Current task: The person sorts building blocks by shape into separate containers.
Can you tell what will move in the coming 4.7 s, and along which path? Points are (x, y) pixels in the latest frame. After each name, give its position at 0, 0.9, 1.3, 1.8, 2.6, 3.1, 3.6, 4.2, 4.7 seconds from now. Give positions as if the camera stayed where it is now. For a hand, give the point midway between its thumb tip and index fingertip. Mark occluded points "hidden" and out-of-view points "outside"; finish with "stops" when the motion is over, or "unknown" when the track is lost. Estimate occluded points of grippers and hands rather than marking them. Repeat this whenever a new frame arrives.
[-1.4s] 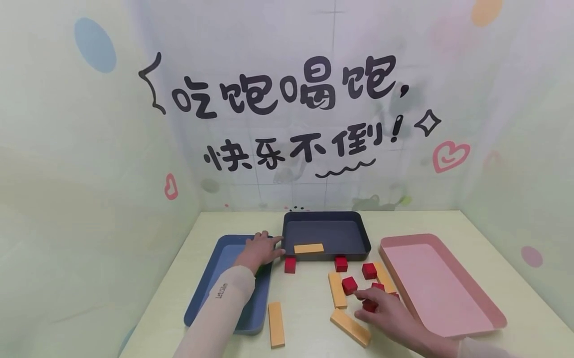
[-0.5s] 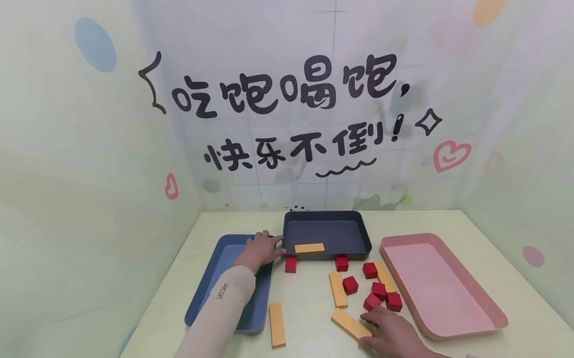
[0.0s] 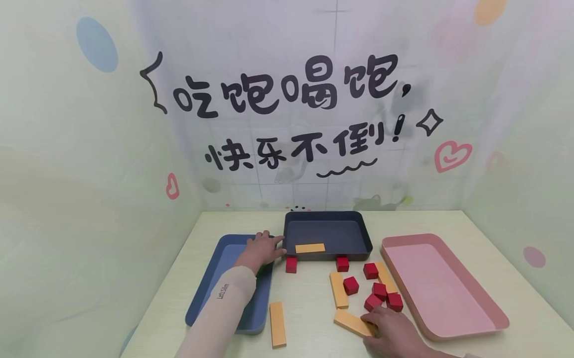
flat yellow rectangular block: (354, 324) (345, 317) (343, 302) (339, 276) (343, 244) (343, 239) stops
right hand: (352, 332) (343, 318) (340, 302) (338, 276) (341, 245) (341, 238) (340, 236) (340, 233) (329, 235)

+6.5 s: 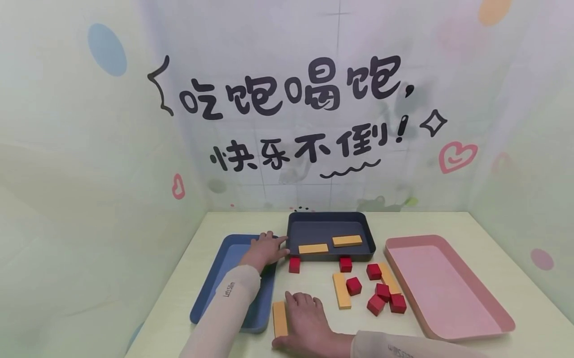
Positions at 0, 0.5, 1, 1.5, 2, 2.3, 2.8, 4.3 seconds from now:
flat yellow rectangular block: (280, 323) (288, 311) (294, 304) (311, 290) (326, 258) (332, 243) (331, 233) (310, 238)
right hand: (270, 317) (287, 313) (299, 307) (316, 290) (329, 259) (335, 245) (332, 234) (315, 228)

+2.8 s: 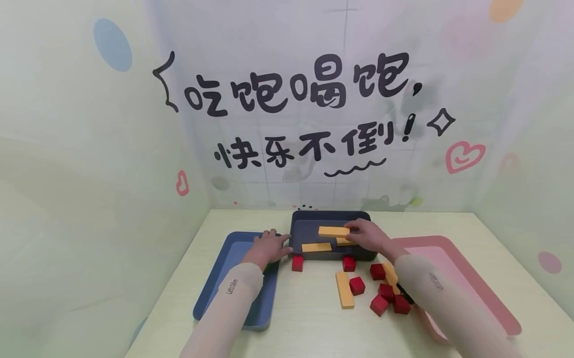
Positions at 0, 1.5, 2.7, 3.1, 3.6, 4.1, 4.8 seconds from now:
flat yellow rectangular block: (335, 232) (314, 237) stops
right hand: (336, 233) (319, 227) (335, 235) (337, 242) (334, 263) (334, 286) (338, 306)

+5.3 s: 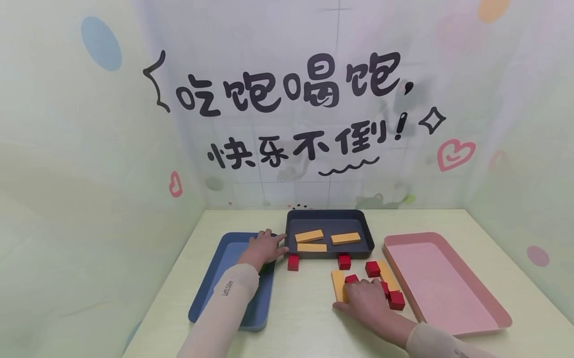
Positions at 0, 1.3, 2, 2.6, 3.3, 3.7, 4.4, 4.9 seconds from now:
flat yellow rectangular block: (339, 286) (330, 294) (334, 271) (343, 253) (347, 234) (350, 228) (343, 227) (338, 227)
right hand: (334, 304) (330, 295) (335, 271) (342, 253) (347, 236) (349, 229) (342, 227) (337, 226)

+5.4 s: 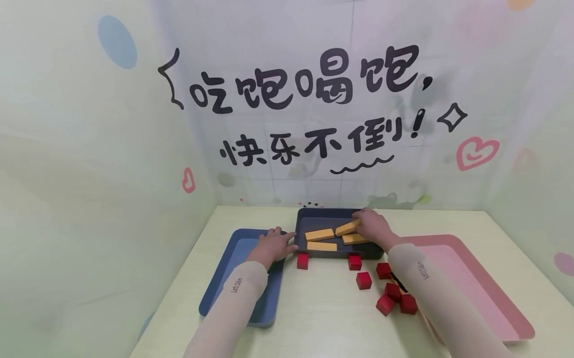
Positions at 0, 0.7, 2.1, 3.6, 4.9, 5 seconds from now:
flat yellow rectangular block: (401, 280) (401, 280) (396, 271) (394, 270) (377, 230) (372, 229)
right hand: (347, 223) (361, 221) (386, 273) (389, 269) (375, 228) (370, 226)

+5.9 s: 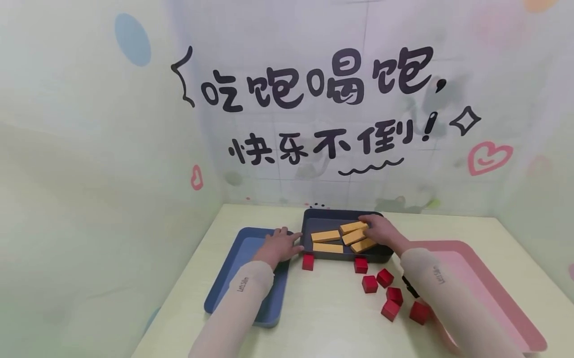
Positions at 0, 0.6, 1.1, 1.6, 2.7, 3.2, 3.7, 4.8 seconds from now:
pink tray: (472, 294) (472, 294) (472, 294) (472, 294) (469, 292) (464, 293) (461, 301) (464, 312)
left hand: (294, 240) (295, 240) (295, 239) (288, 239) (310, 292) (325, 310) (322, 299) (306, 259)
right hand: (353, 225) (362, 224) (386, 226) (429, 235) (503, 312) (498, 314) (495, 326) (500, 344)

